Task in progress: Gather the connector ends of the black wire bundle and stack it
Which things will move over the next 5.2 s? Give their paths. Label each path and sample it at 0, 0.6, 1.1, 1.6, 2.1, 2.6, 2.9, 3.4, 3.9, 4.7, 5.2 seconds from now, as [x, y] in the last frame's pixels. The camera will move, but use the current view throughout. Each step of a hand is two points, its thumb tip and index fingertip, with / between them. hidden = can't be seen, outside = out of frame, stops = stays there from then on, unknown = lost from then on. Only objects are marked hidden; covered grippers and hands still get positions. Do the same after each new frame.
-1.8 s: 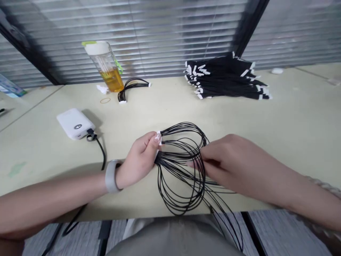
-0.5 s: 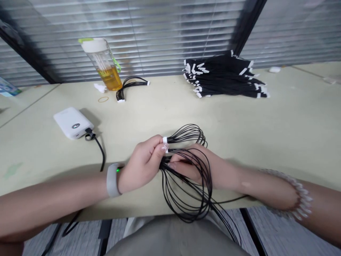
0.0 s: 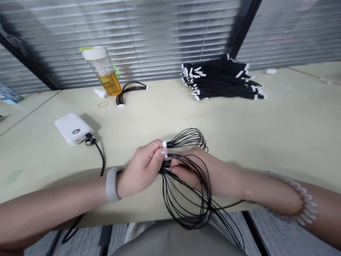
looped black wire bundle with white connectors: [185, 174] [182, 168] [181, 174] [182, 175] [182, 175] [183, 175] [186, 176] [184, 175] [183, 171] stops
left hand: [165, 148]/[160, 162] [162, 140]/[159, 156] [164, 143]/[161, 160] [167, 146]/[163, 162] [168, 146]/[163, 162] [168, 148]/[163, 163] [171, 151]/[163, 164] [169, 147]/[163, 162] [163, 140]/[159, 156] [166, 142]/[161, 158] [165, 143]/[161, 158]
right hand: [176, 171]/[185, 176] [221, 112]/[210, 98] [189, 146]/[187, 150] [186, 151]/[188, 159] [187, 153]/[189, 161] [187, 154]/[191, 161] [185, 153]/[192, 161] [187, 150]/[192, 152] [186, 170]/[202, 180] [195, 166]/[197, 173] [254, 88]/[251, 82]

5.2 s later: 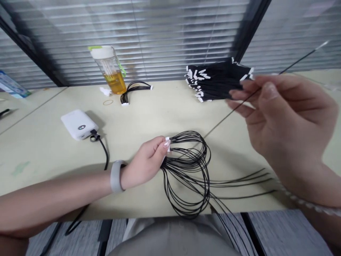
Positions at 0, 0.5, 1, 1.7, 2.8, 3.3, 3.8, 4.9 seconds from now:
looped black wire bundle with white connectors: [186, 170] [186, 170] [186, 171] [186, 173] [183, 164] [185, 166] [185, 168] [182, 162]
left hand: [170, 141]/[165, 156] [169, 142]/[165, 157] [171, 144]/[166, 158] [170, 146]/[166, 160] [160, 134]/[159, 151] [162, 140]/[160, 154] [164, 139]/[162, 154] [163, 131]/[162, 150]
right hand: [259, 92]/[257, 87] [188, 148]/[196, 155] [185, 148]/[196, 157] [186, 147]/[191, 151] [178, 153]/[178, 170] [171, 168]/[184, 183] [177, 167]/[182, 176] [228, 111]/[225, 119]

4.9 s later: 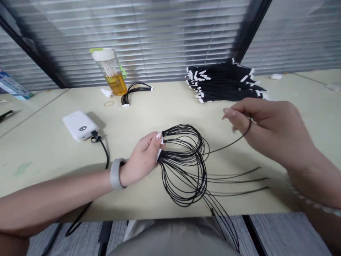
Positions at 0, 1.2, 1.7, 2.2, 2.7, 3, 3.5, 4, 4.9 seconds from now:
looped black wire bundle with white connectors: [182, 163] [186, 174] [186, 174] [186, 175] [185, 173] [186, 170] [184, 168] stops
left hand: [163, 132]/[162, 151] [172, 145]/[168, 159] [173, 147]/[168, 160] [172, 146]/[168, 160] [171, 143]/[165, 159] [169, 138]/[163, 155] [167, 138]/[163, 153] [168, 139]/[163, 154] [165, 140]/[164, 154]
right hand: [228, 113]/[225, 120] [183, 149]/[194, 159] [184, 150]/[188, 157] [187, 151]/[189, 158] [189, 144]/[191, 149] [194, 150]/[202, 140] [181, 168]/[190, 179] [184, 167]/[187, 177] [223, 122]/[241, 83]

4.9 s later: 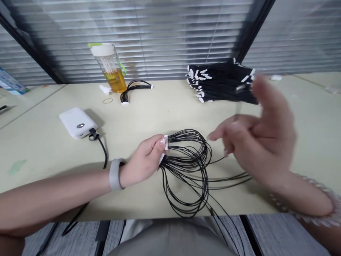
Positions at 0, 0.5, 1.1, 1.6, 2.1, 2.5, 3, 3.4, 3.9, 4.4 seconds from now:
left hand: [166, 140]/[165, 154] [169, 144]/[165, 158] [171, 145]/[168, 159] [172, 145]/[167, 159] [174, 144]/[167, 159] [173, 140]/[164, 155] [170, 138]/[165, 154] [168, 140]/[165, 154] stops
right hand: [227, 122]/[249, 82] [189, 148]/[195, 157] [189, 144]/[197, 157] [188, 148]/[196, 161] [190, 146]/[192, 152] [190, 162]/[205, 140] [193, 170]/[205, 183] [183, 171]/[195, 182] [188, 171]/[189, 178] [223, 119]/[218, 105]

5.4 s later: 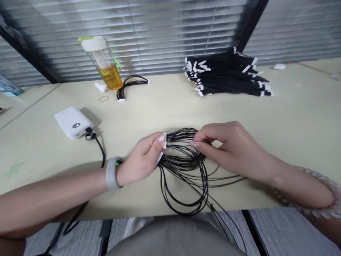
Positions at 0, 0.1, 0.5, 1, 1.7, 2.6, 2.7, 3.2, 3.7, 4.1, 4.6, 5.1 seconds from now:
left hand: [168, 137]/[164, 154] [167, 136]/[163, 154] [168, 137]/[164, 154] [170, 138]/[164, 156] [173, 143]/[167, 158] [166, 136]/[161, 151] [167, 136]/[162, 151] [168, 137]/[162, 152] [166, 137]/[162, 152] [167, 139]/[163, 153] [168, 139]/[164, 154] [169, 141]/[164, 154]
right hand: [195, 144]/[199, 152] [196, 144]/[198, 151] [199, 143]/[202, 153] [196, 146]/[200, 155] [192, 150]/[195, 158] [190, 162]/[220, 168] [186, 170]/[210, 178] [180, 168]/[189, 178] [219, 112]/[215, 111] [210, 121]/[207, 90] [185, 145]/[193, 155] [183, 146]/[201, 156]

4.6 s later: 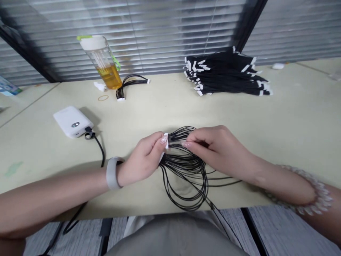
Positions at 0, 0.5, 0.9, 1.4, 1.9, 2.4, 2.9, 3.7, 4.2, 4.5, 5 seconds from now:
left hand: [168, 138]/[164, 153] [169, 140]/[164, 153] [171, 144]/[165, 157] [166, 136]/[164, 152] [164, 133]/[161, 149] [161, 130]/[160, 146] [163, 131]/[160, 148] [166, 133]/[162, 150] [167, 134]/[163, 151] [163, 134]/[160, 148] [165, 135]/[163, 151]
right hand: [185, 144]/[193, 154] [183, 145]/[201, 155] [182, 146]/[194, 156] [194, 141]/[197, 141] [188, 171]/[205, 179] [188, 165]/[194, 178] [181, 165]/[192, 177] [183, 172]/[188, 180] [178, 167]/[184, 174] [193, 160]/[197, 169] [238, 121]/[227, 112]

